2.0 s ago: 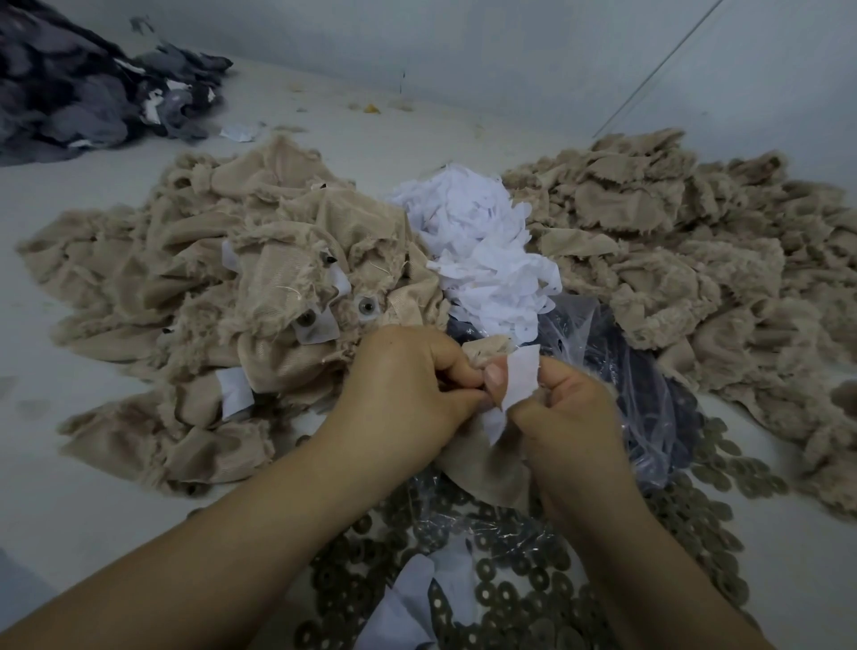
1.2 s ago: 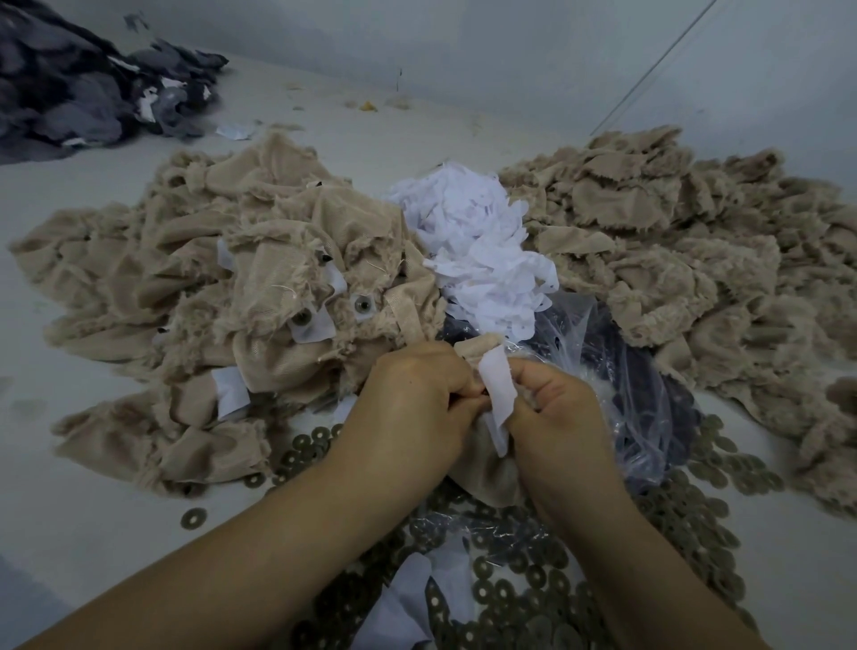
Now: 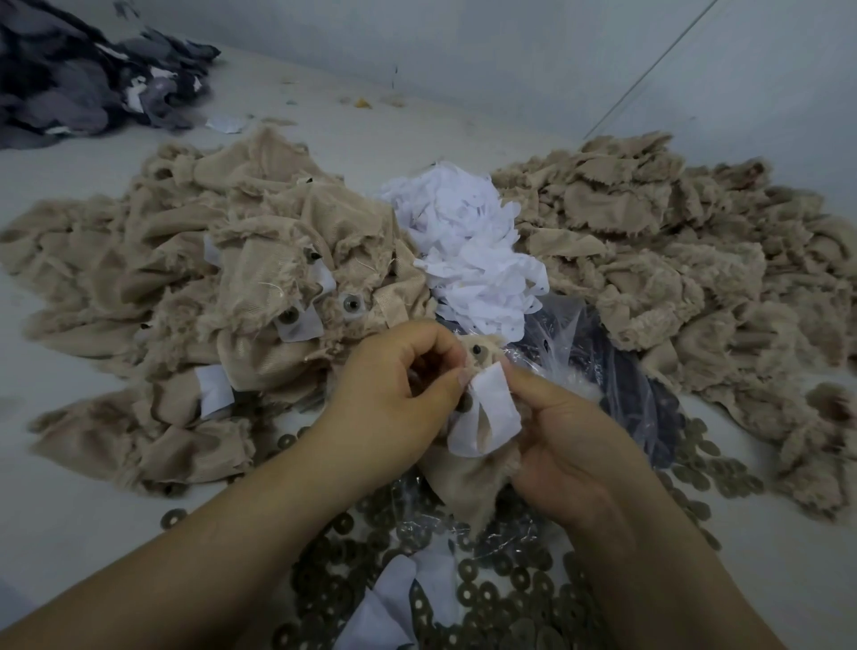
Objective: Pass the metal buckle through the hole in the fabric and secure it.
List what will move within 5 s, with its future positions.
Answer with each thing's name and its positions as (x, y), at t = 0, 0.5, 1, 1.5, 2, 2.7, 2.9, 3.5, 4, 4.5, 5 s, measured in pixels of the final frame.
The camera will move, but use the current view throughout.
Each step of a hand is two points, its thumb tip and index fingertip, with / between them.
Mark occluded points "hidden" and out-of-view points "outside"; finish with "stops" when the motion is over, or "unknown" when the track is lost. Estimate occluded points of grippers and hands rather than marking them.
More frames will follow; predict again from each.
beige furry fabric piece: (474, 449) (483, 449) (489, 421) (482, 411) (481, 412) (482, 413) (484, 414) (482, 394) (490, 393) (468, 403) (459, 406)
white fabric strip: (487, 410) (470, 434) (472, 404) (455, 400) (457, 396) (453, 393) (455, 396) (443, 401) (444, 410) (414, 451) (411, 462)
left hand: (459, 370)/(466, 374) (495, 405)/(492, 400) (484, 384)/(466, 393) (464, 387)/(475, 365) (472, 379)/(459, 376) (467, 383)/(470, 382) (466, 394)/(470, 391) (464, 418)/(455, 414) (467, 375)/(445, 385) (437, 350)/(436, 377) (432, 345)/(436, 378)
right hand: (488, 358)/(449, 362) (491, 351)/(434, 372) (488, 360)/(467, 364) (487, 358)/(443, 362) (482, 357)/(442, 361) (499, 357)/(453, 369) (485, 352)/(445, 371) (498, 349)/(449, 356) (458, 373)/(445, 376) (477, 374)/(454, 360) (457, 388)/(445, 362)

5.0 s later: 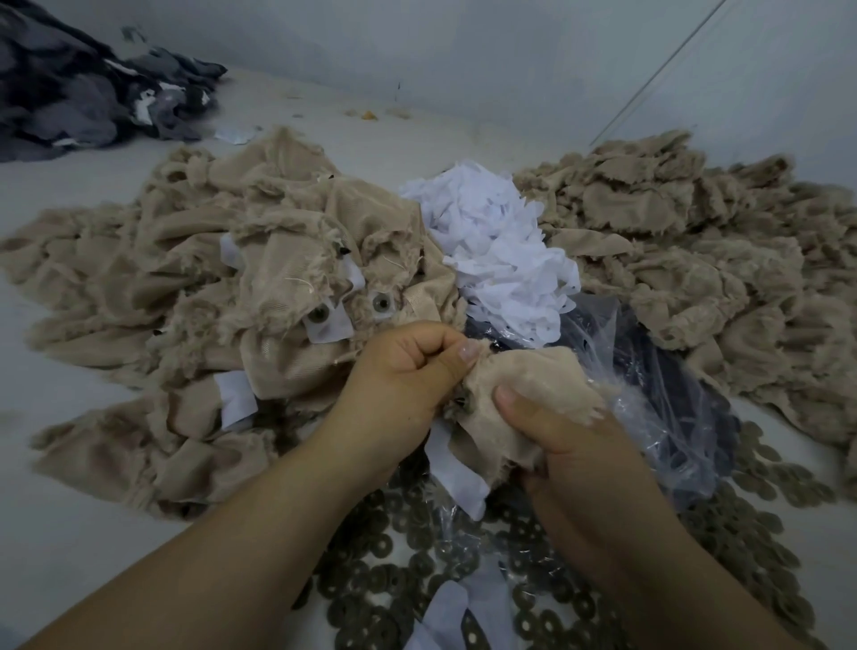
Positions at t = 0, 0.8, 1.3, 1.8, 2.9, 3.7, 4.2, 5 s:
beige furry fabric piece: (506, 409) (511, 421) (508, 421) (507, 417) (511, 408) (529, 389) (535, 387) (544, 391)
white fabric strip: (455, 473) (459, 486) (458, 482) (447, 479) (496, 469) (498, 404) (494, 404) (505, 433)
left hand: (472, 342)/(481, 378) (482, 369)/(477, 402) (483, 366)/(476, 408) (477, 354)/(466, 397) (501, 459)/(496, 465) (514, 409)/(494, 413) (503, 409)/(487, 409) (481, 432)/(510, 418)
right hand: (504, 389)/(485, 362) (495, 380)/(468, 368) (494, 384)/(467, 371) (494, 375)/(454, 363) (516, 366)/(461, 375) (517, 375)/(466, 387) (506, 377)/(474, 388) (513, 371)/(503, 430)

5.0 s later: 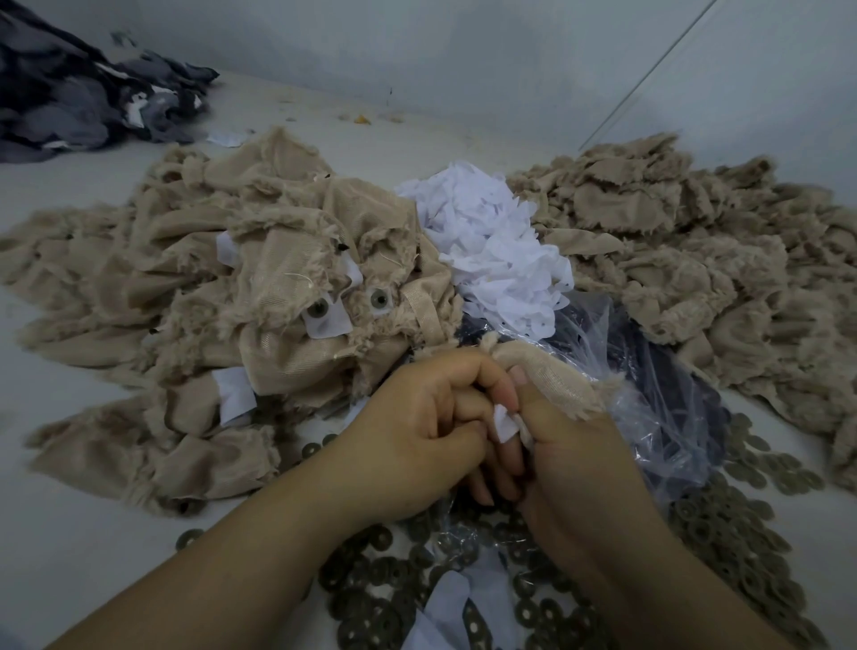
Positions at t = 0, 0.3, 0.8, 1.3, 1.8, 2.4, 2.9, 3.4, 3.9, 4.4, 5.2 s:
beige furry fabric piece: (542, 382) (538, 382) (506, 410) (499, 432) (495, 423) (474, 404) (478, 404) (494, 415) (498, 420) (497, 431) (503, 426)
white fabric strip: (505, 423) (502, 422) (481, 405) (484, 413) (470, 403) (448, 378) (455, 382) (471, 411) (471, 415) (483, 423) (481, 417)
left hand: (480, 423)/(509, 409) (503, 401)/(500, 412) (495, 376)/(480, 386) (485, 382)/(478, 386) (477, 373)/(459, 363) (449, 345)/(449, 341) (455, 353)/(453, 343) (482, 379)/(472, 370) (485, 380)/(470, 376) (477, 381)/(479, 388) (475, 366)/(475, 383)
right hand: (511, 364)/(502, 421) (502, 368)/(480, 383) (497, 374)/(457, 381) (490, 387)/(445, 390) (493, 376)/(469, 368) (500, 433)/(498, 426) (479, 408)/(474, 389) (477, 405)/(480, 390) (524, 353)/(489, 393) (503, 379)/(490, 365) (496, 378)/(483, 362)

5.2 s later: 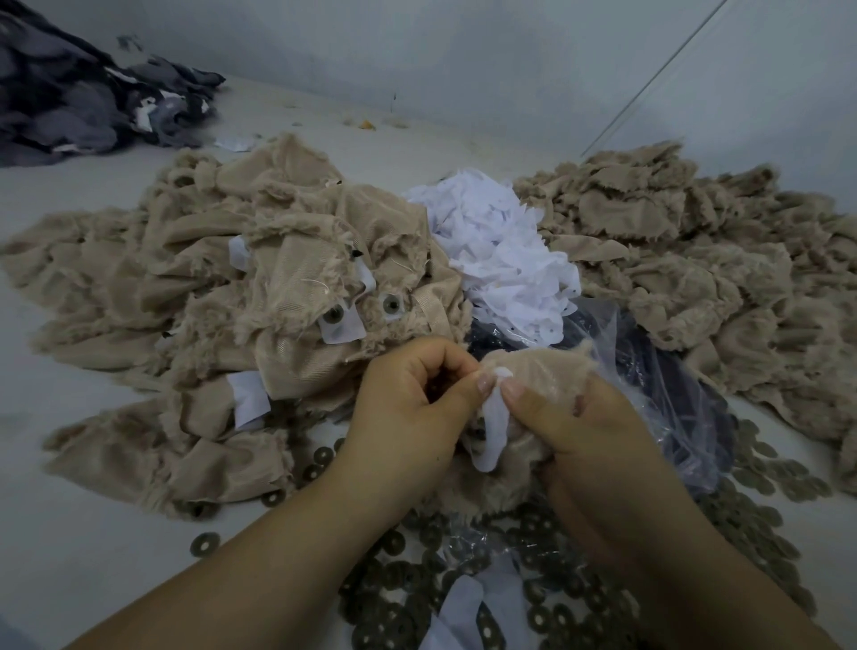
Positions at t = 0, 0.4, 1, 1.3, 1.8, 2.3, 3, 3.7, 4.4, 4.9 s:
beige furry fabric piece: (516, 432) (501, 445) (512, 446) (516, 439) (513, 439) (511, 438) (507, 445) (507, 444) (512, 448) (513, 453)
white fabric strip: (494, 422) (492, 422) (502, 430) (500, 439) (501, 442) (499, 443) (499, 453) (491, 449) (513, 438) (500, 457)
left hand: (487, 372)/(488, 388) (483, 374)/(486, 386) (493, 387)/(505, 392) (489, 384)/(491, 393) (489, 389)/(490, 370) (490, 391)/(490, 376) (489, 398)/(495, 386) (479, 391)/(486, 384) (486, 422)/(512, 385) (515, 417)/(519, 410)
right hand: (510, 384)/(495, 368) (496, 386)/(490, 370) (514, 383)/(502, 364) (520, 382)/(511, 357) (516, 384)/(509, 364) (514, 384)/(505, 369) (505, 385)/(505, 373) (502, 386)/(505, 374) (513, 381)/(515, 373) (499, 390)/(503, 387)

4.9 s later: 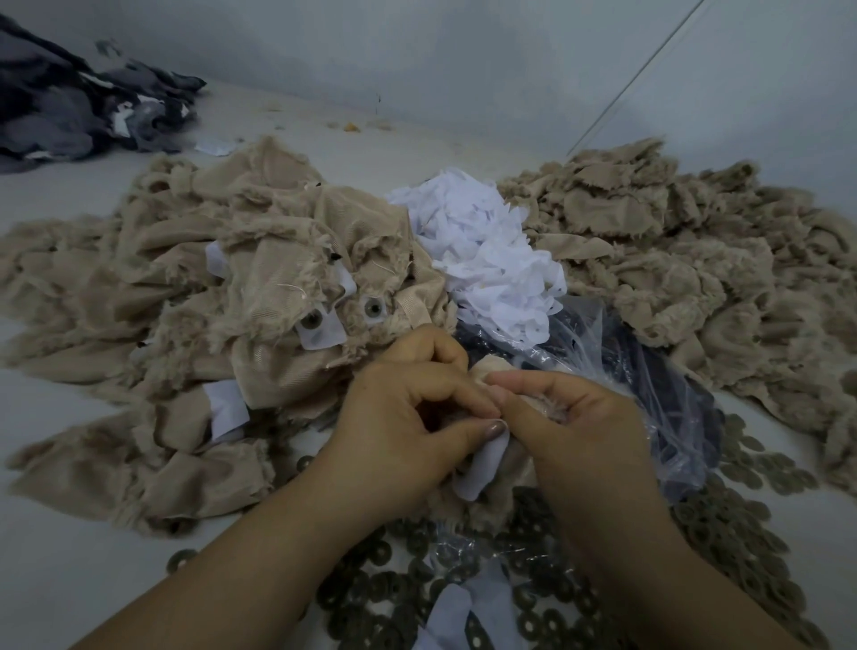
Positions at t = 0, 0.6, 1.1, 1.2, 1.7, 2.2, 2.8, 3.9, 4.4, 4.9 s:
beige furry fabric piece: (498, 456) (491, 452) (479, 451) (479, 451) (493, 457) (467, 449) (467, 450) (476, 461) (492, 465) (491, 465)
white fabric strip: (485, 461) (476, 432) (480, 435) (483, 435) (482, 444) (486, 446) (487, 445) (490, 451) stops
left hand: (499, 419)/(503, 412) (481, 390)/(480, 396) (476, 393)/(474, 389) (474, 390)/(477, 388) (467, 391)/(464, 402) (392, 482)/(390, 473) (390, 538)/(375, 519) (477, 394)/(479, 390) (479, 396)/(489, 386) (482, 406)/(484, 400)

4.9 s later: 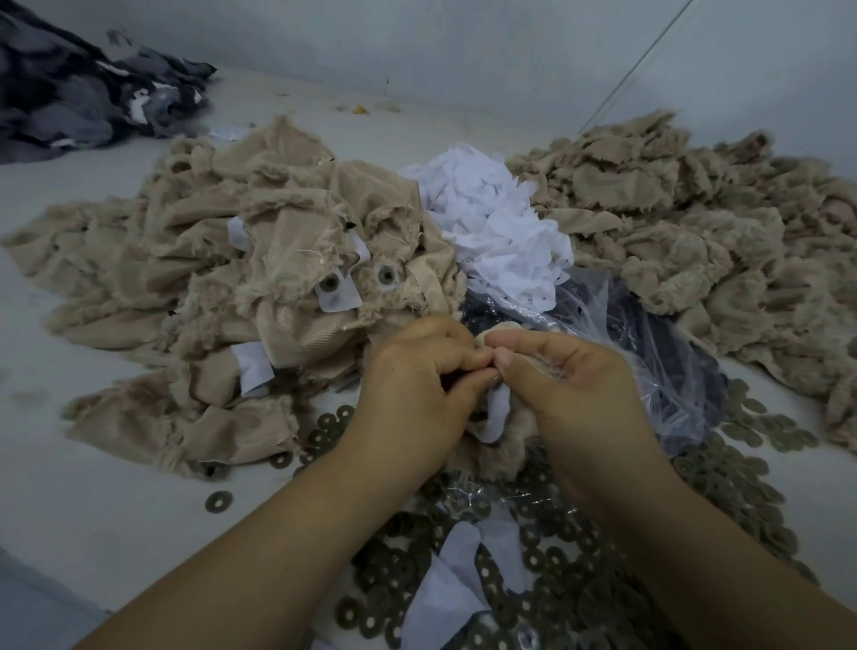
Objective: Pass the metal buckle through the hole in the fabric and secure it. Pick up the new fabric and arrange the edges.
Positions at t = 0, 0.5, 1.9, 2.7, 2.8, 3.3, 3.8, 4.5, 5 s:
beige furry fabric piece: (498, 418) (496, 421) (489, 421) (496, 390) (498, 396) (496, 350) (484, 322) (449, 226) (400, 205)
white fabric strip: (495, 410) (502, 417) (509, 398) (513, 354) (514, 357) (525, 334) (478, 316) (425, 200) hidden
metal ring washer: hidden hidden (506, 352) (522, 319) (518, 322) (542, 304) (498, 280) (451, 178) hidden
small dark buckle stud: hidden hidden hidden (522, 318) (518, 320) (545, 301) (502, 276) (452, 176) hidden
left hand: (490, 364)/(492, 359) (488, 367)/(489, 365) (490, 350)/(493, 330) (475, 372)/(489, 334) (485, 382)/(500, 344) (493, 419)/(502, 423) (442, 309)/(489, 261) (398, 173)/(428, 179) (441, 259)/(444, 256)
right hand: (496, 353)/(488, 343) (500, 354)/(480, 342) (511, 333)/(497, 322) (516, 341)/(513, 306) (515, 342)/(514, 305) (523, 335)/(534, 291) (493, 355)/(515, 285) (511, 341)/(485, 339) (585, 279)/(579, 264)

